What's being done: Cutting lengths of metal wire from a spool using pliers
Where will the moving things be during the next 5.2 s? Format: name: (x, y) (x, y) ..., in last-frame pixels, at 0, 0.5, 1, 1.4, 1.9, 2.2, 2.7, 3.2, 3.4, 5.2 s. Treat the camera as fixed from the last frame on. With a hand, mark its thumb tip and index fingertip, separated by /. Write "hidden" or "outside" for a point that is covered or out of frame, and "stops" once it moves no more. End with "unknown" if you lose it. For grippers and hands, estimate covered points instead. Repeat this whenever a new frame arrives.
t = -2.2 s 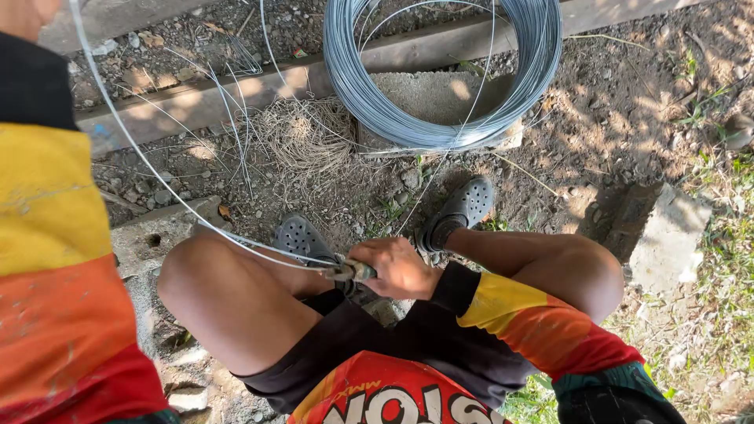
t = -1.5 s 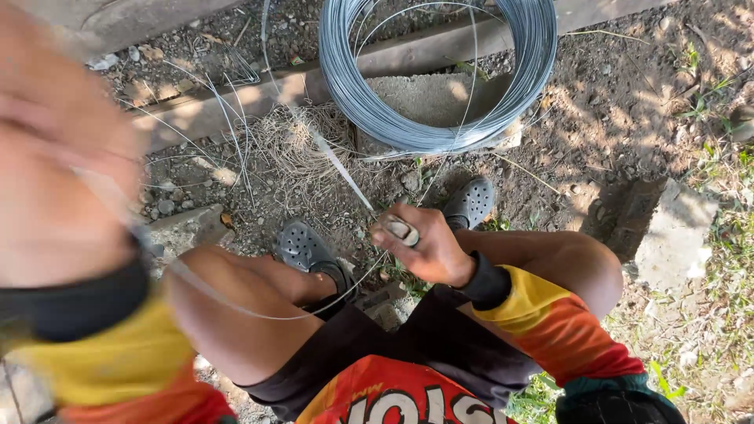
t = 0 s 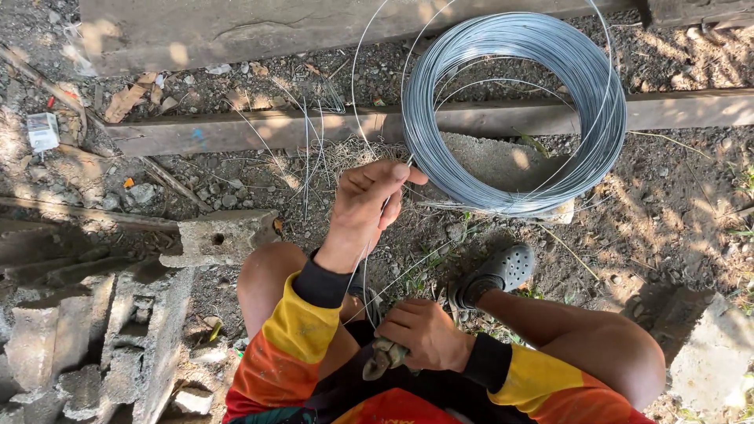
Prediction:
green-handled pliers: (384, 356) (389, 356) (390, 351) (392, 351) (394, 341) (400, 334) (396, 334) (404, 307) (389, 278) (355, 274)
bunch of metal wire lengths: (377, 230) (383, 233) (379, 236) (382, 237) (374, 229) (370, 227) (376, 219) (337, 185) (336, 197) (329, 194)
left hand: (398, 169)/(409, 180) (413, 180)/(434, 188) (409, 181)/(428, 186) (410, 180)/(429, 188) (401, 168)/(429, 166) (397, 160)/(418, 143) (399, 159)/(414, 145) (348, 92)/(355, 102) (348, 81)/(340, 72) (310, 134)/(299, 129)
right hand: (383, 357)/(378, 335) (379, 351)/(375, 343) (377, 351)/(375, 339) (376, 345)/(378, 339) (381, 334)/(381, 329) (382, 334)/(385, 321) (384, 333)/(383, 324) (382, 308)/(388, 300) (365, 278)/(372, 275) (331, 287)/(335, 282)

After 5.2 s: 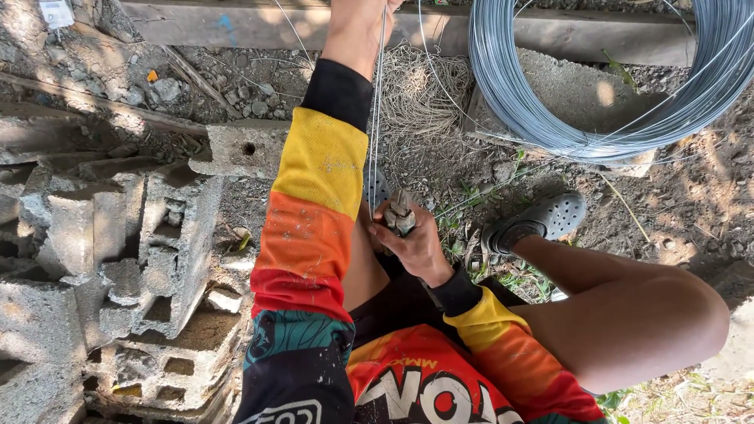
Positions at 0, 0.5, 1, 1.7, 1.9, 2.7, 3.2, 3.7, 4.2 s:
green-handled pliers: (399, 216) (398, 215) (443, 227) (542, 175) (545, 173) (518, 207) (523, 186) (524, 179) (526, 176)
bunch of metal wire lengths: (377, 118) (382, 116) (400, 127) (588, 103) (588, 107) (577, 78) (558, 98) (550, 108) (555, 106)
right hand: (370, 227)/(375, 222) (367, 225)/(374, 222) (418, 240)/(425, 244) (502, 169)/(502, 169) (500, 167)/(499, 166) (499, 211)/(483, 207) (504, 193)/(509, 165) (501, 185)/(507, 161) (506, 179)/(513, 162)

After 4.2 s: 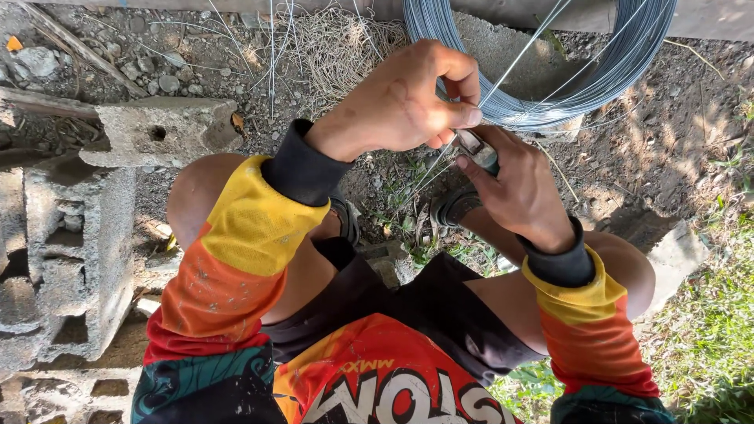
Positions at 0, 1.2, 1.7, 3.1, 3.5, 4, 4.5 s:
green-handled pliers: (478, 151) (476, 152) (470, 175) (473, 155) (475, 154) (470, 151) (414, 195)
bunch of metal wire lengths: (507, 73) (497, 72) (518, 114) (530, 72) (527, 68) (518, 70) outside
left hand: (480, 116)/(460, 119) (473, 121)/(454, 120) (462, 143)/(461, 149) (464, 98)/(455, 102) (462, 97)/(456, 101) (457, 91)/(457, 99) (452, 34)/(437, 43)
right hand: (458, 156)/(464, 136) (453, 162)/(475, 149) (453, 172)/(467, 175) (459, 182)/(454, 163) (452, 171)/(467, 173) (457, 155)/(467, 156) (431, 192)/(422, 170)

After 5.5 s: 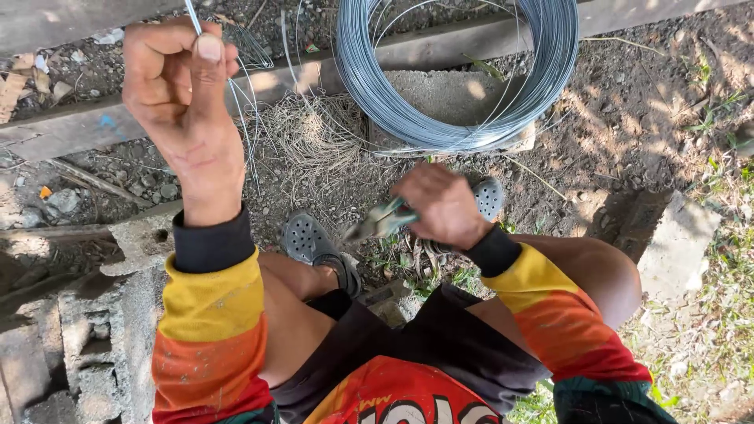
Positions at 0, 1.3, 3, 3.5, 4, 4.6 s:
green-handled pliers: (384, 220) (524, 60) hidden hidden hidden (504, 161)
bunch of metal wire lengths: (193, 16) outside outside outside outside outside
left hand: (210, 39)/(200, 47) outside outside/(373, 2) outside/(367, 3) outside outside
right hand: (389, 204)/(400, 195) (510, 79)/(507, 77) (678, 82)/(688, 82) unknown

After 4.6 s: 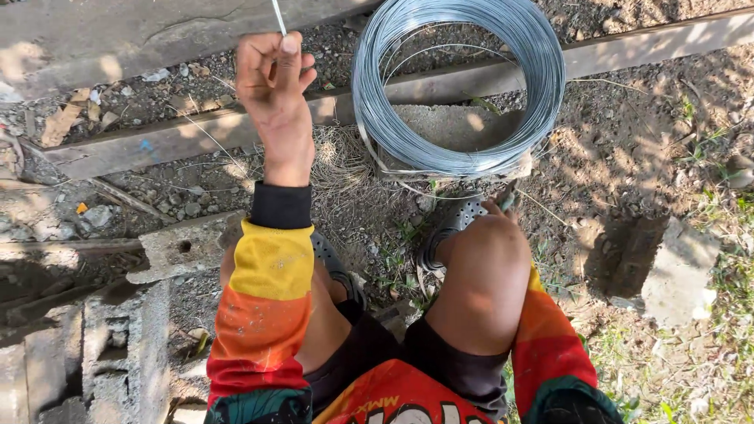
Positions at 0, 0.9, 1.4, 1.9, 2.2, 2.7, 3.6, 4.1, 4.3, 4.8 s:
green-handled pliers: (505, 200) (374, 250) (382, 262) (387, 270) stops
bunch of metal wire lengths: (279, 18) (257, 182) (316, 173) (305, 203) (296, 200) (287, 190) (250, 133) (244, 142) (244, 140) (269, 131)
left hand: (293, 45)/(287, 48) (270, 219)/(273, 216) (321, 230)/(321, 225) (305, 213)/(308, 208) (303, 216)/(305, 216) (301, 218)/(303, 214) (230, 177)/(213, 187) (230, 174)/(227, 179) (228, 177)/(231, 180) (243, 174)/(254, 167)
right hand: (500, 196)/(501, 196) (358, 262)/(370, 251) (311, 203)/(311, 202) (310, 226)/(317, 228) (311, 231)/(316, 235) (339, 210)/(345, 203) (262, 140)/(259, 145) (233, 155)/(242, 155) (240, 152)/(236, 156) (280, 156)/(271, 163)

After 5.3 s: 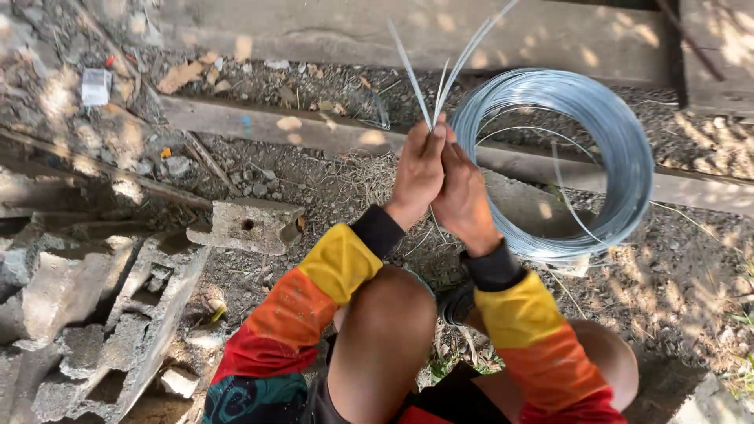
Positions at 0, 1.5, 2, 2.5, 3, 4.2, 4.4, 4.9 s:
bunch of metal wire lengths: (436, 112) (538, 227) (526, 234) (424, 187) (420, 168) (396, 171) (390, 174) (415, 183)
left hand: (432, 120)/(448, 134) (512, 234)/(520, 233) (515, 233)/(518, 257) (387, 106)/(400, 140) (358, 106)/(373, 129) (311, 95)/(322, 109) (302, 88)/(315, 118) (363, 98)/(385, 127)
right hand: (430, 170)/(430, 157) (643, 182)/(554, 162) (583, 185)/(512, 167) (448, 230)/(452, 228) (468, 214)/(453, 218) (470, 242)/(447, 240) (462, 249)/(442, 250) (492, 243)/(480, 227)

